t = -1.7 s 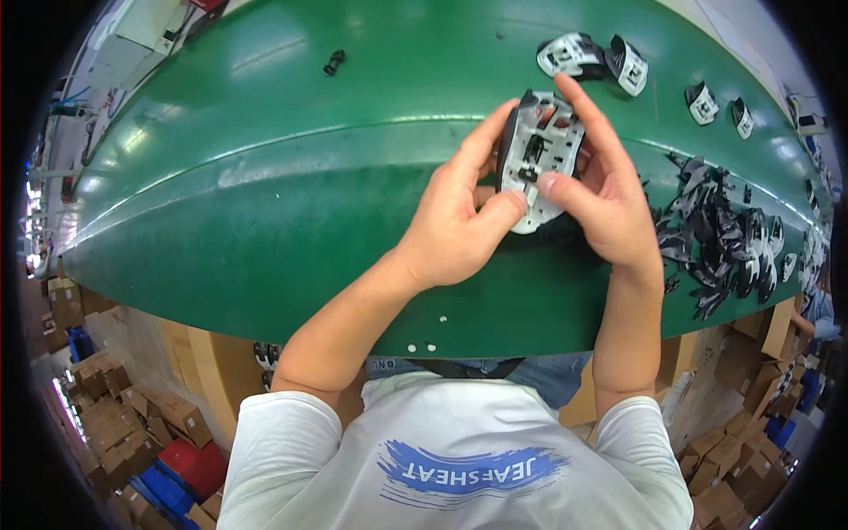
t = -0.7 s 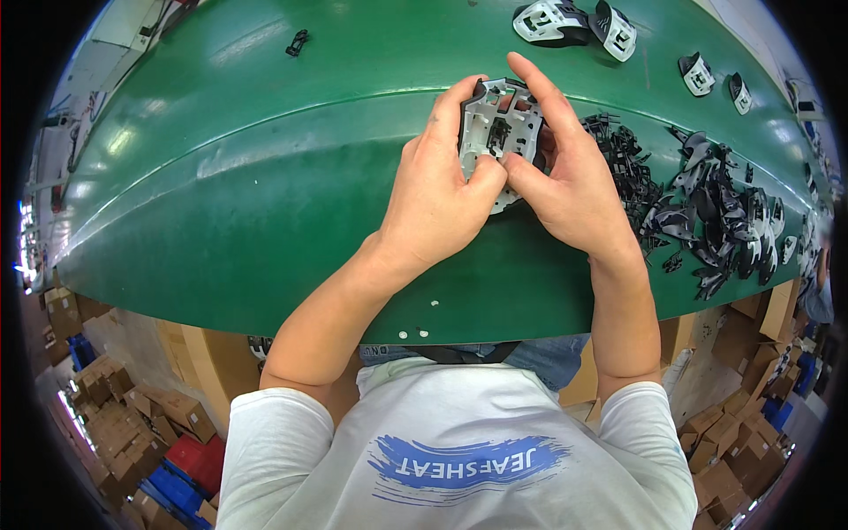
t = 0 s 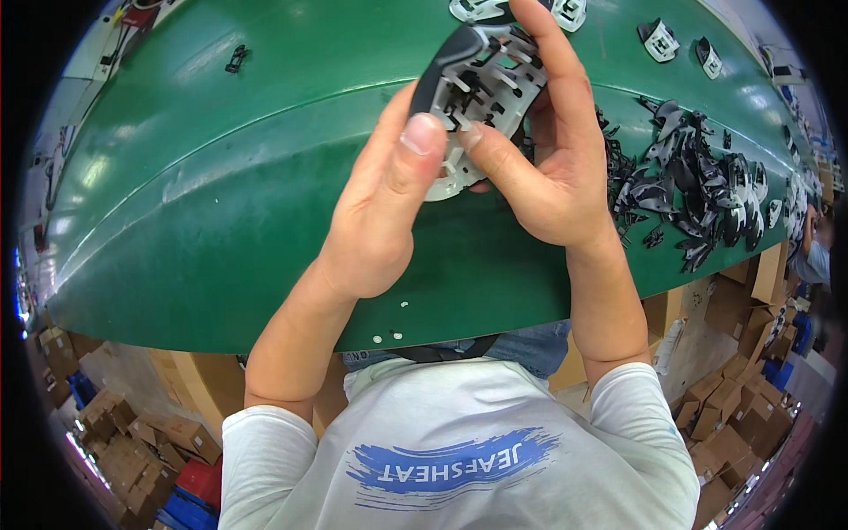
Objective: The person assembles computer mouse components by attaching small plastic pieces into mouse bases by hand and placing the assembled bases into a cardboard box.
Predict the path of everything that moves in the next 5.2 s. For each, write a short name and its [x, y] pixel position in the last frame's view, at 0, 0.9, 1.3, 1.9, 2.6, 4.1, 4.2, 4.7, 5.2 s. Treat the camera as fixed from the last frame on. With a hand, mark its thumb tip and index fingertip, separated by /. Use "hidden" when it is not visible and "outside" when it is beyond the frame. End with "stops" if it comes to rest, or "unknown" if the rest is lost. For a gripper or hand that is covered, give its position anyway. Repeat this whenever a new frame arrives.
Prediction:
black and white mouse shell: [474, 106] [493, 144] [457, 109] [181, 372] [317, 410] hidden hidden hidden hidden
black and white mouse shell: [477, 7] [477, 7] [477, 7] [477, 7] [477, 7] [477, 7] outside [337, 90] [374, 115]
left hand: [420, 120]/[462, 69] [526, 232]/[423, 55] [482, 159]/[402, 50] [188, 380]/[162, 360] [330, 412]/[302, 411] [296, 93]/[278, 49] [441, 32]/outside [362, 110]/[315, 66] [387, 137]/[353, 87]
right hand: [484, 134]/[519, 11] [500, 160]/[486, 120] [494, 116]/[459, 95] [465, 136]/[445, 104] [502, 120]/[487, 93] [502, 205]/[498, 191] [515, 194]/[516, 183] [508, 190]/[510, 179] [239, 94]/[222, 76]

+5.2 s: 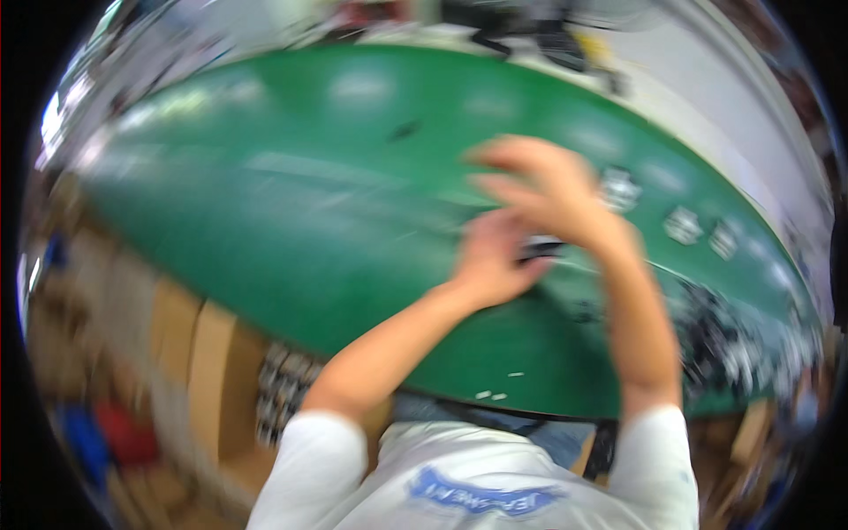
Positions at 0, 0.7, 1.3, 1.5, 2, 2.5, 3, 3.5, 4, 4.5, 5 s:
black and white mouse shell: [530, 244] [521, 256] [592, 159] [646, 170] [618, 171] [615, 164] [612, 182] [665, 211] [663, 213] [652, 208] [651, 206]
small black plastic clip: [404, 130] [444, 140] [637, 189] [660, 190] hidden hidden hidden [674, 217] [663, 212] stops
left hand: [537, 262]/[528, 221] [500, 262]/[505, 220] [547, 140]/[566, 132] [596, 148]/[620, 143] [583, 140]/[594, 138] [591, 175]/[585, 151] [571, 173]/[581, 160] [625, 181]/[652, 185] [632, 187]/[649, 186] [642, 230]/[640, 183] [642, 224]/[644, 183]
right hand: [485, 187]/[472, 163] [457, 151]/[453, 140] [635, 202]/[636, 185] [659, 203]/[663, 184] [642, 207]/[646, 189] [620, 206]/[626, 196] [657, 204]/[670, 183] [670, 214]/[681, 201] [658, 214]/[669, 204] [654, 213]/[664, 205] [651, 215]/[665, 204]

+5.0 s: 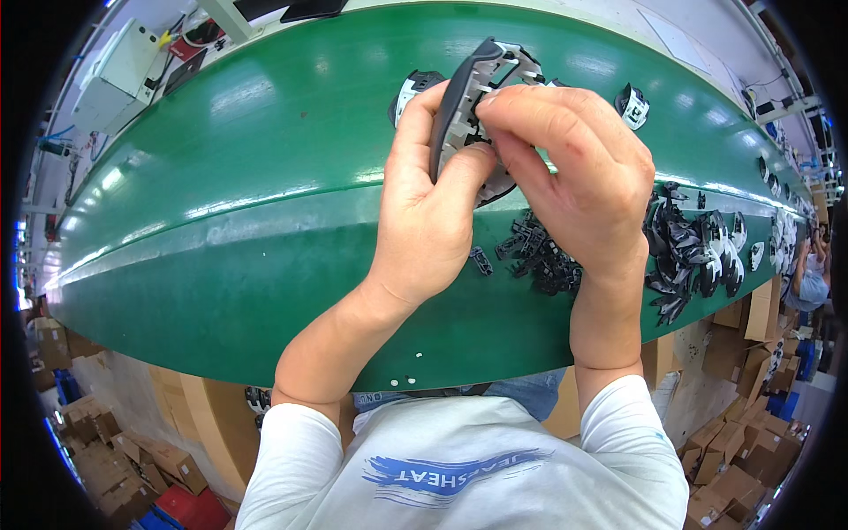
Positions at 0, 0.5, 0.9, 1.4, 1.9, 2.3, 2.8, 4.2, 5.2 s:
black and white mouse shell: [477, 119] [476, 120] [482, 119] [475, 110] [474, 110] [476, 113] [337, 320] hidden hidden
black and white mouse shell: [412, 95] [412, 95] [412, 95] [412, 95] [412, 95] [412, 95] [412, 95] [412, 95] [363, 101]
small black plastic clip: [480, 119] [476, 118] [477, 114] [473, 110] [470, 109] [469, 106] [332, 320] hidden hidden
small black plastic clip: [481, 261] [481, 261] [481, 261] [481, 261] [481, 261] [481, 261] hidden [478, 267] [485, 235]
left hand: [486, 148]/[478, 84] [484, 145]/[471, 86] [474, 144]/[466, 86] [457, 142]/[465, 86] [454, 133]/[451, 83] [466, 123]/[460, 84] [273, 318]/[321, 260] [294, 442]/[278, 434] [358, 100]/[364, 83]
right hand: [503, 128]/[500, 108] [499, 124]/[509, 98] [506, 124]/[510, 85] [483, 148]/[503, 33] [481, 129]/[505, 22] [488, 127]/[504, 18] [406, 310]/[349, 218] [495, 266]/[488, 248] [484, 249]/[484, 234]

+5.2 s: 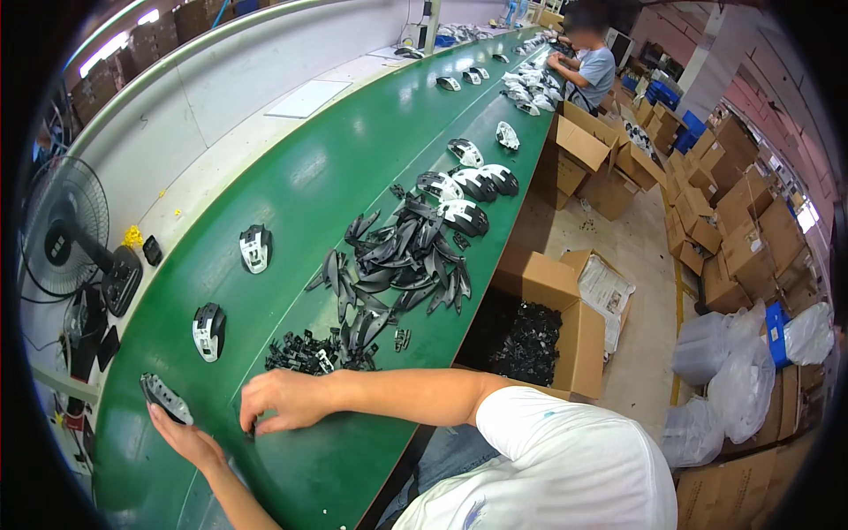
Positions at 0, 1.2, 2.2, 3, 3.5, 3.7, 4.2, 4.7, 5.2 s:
black and white mouse shell: [166, 399] [237, 409] [236, 386] [229, 408] [231, 409] [231, 409] [227, 409] [232, 406] [237, 405]
small black plastic clip: [252, 427] [220, 422] hidden [209, 425] [214, 426] [211, 425] [210, 426] [217, 422] [221, 421]
left hand: [159, 406]/[155, 389] [203, 426]/[218, 402] [242, 417]/[224, 397] [226, 430]/[208, 406] [229, 430]/[211, 407] [229, 431]/[212, 408] [225, 430]/[210, 411] [229, 428]/[217, 409] [232, 428]/[213, 406]
right hand: [262, 433]/[251, 426] [232, 407]/[222, 406] [241, 402]/[229, 398] [228, 419]/[217, 403] [228, 413]/[218, 402] [226, 416]/[216, 403] [228, 413]/[217, 406] [230, 413]/[213, 389] [242, 417]/[206, 392]

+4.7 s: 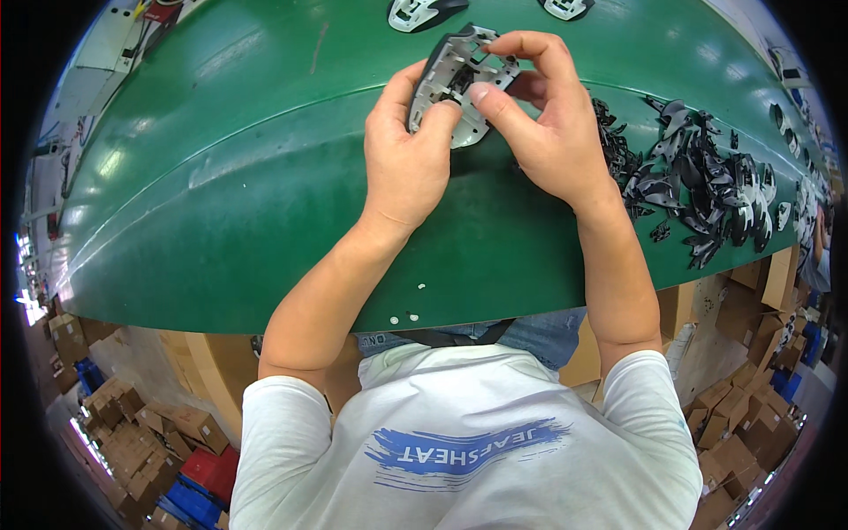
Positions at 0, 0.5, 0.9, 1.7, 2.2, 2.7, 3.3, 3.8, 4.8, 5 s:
black and white mouse shell: [462, 86] [472, 92] [470, 87] [481, 99] [471, 112] [432, 220] [276, 309] [345, 405] stops
small black plastic clip: [460, 82] [468, 87] [465, 84] [481, 99] [477, 110] [408, 246] hidden hidden hidden hidden
left hand: [449, 104]/[449, 70] [456, 107]/[450, 62] [453, 100]/[442, 49] [454, 76]/[471, 51] [394, 53]/[460, 45] [323, 215]/[375, 142] [232, 342]/[239, 293] [350, 417]/[325, 409] [303, 405]/[294, 422] [306, 405]/[299, 420]
right hand: [482, 91]/[497, 51] [483, 111]/[488, 42] [467, 105]/[484, 37] [504, 116]/[489, 37] [527, 122]/[481, 23] [496, 314]/[407, 97] [449, 218]/[419, 142] [536, 139]/[523, 112] [564, 151]/[552, 124] [569, 154]/[558, 127]

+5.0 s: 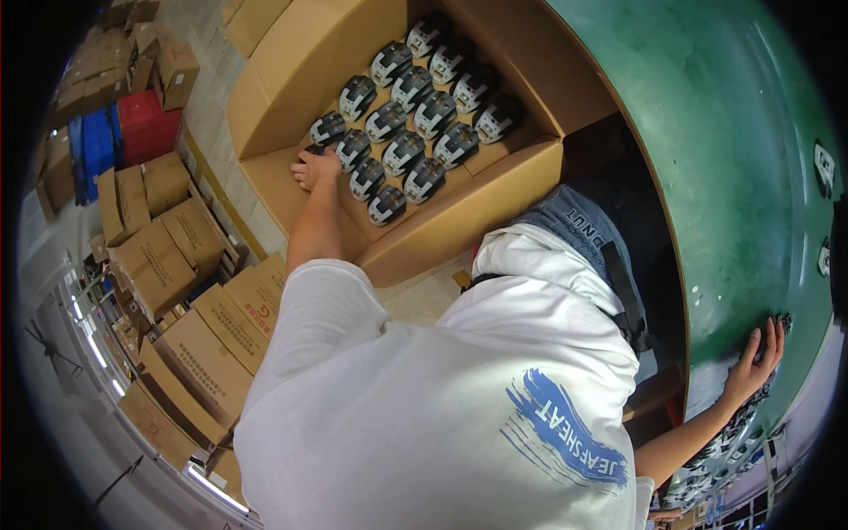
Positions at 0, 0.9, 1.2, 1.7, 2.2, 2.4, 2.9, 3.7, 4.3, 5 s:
black and white mouse shell: [315, 151] [320, 151] [321, 165] [325, 171] hidden hidden hidden hidden hidden hidden
black and white mouse shell: hidden hidden hidden hidden hidden hidden [818, 278] [792, 296] stops
small black plastic clip: hidden hidden hidden hidden hidden [770, 340] [822, 325] [800, 315] [796, 306] [794, 295]
left hand: [328, 150]/[299, 154] [324, 148]/[305, 144] [296, 139]/[288, 138] [308, 118]/[303, 110] unknown
right hand: [759, 332]/[771, 320] [759, 339]/[770, 325] [758, 335]/[769, 323] [767, 325]/[777, 316] [765, 340]/[777, 343] [767, 339]/[779, 345] [814, 333]/[825, 336] [795, 316]/[809, 324] [791, 310]/[806, 311] [788, 312]/[816, 303]

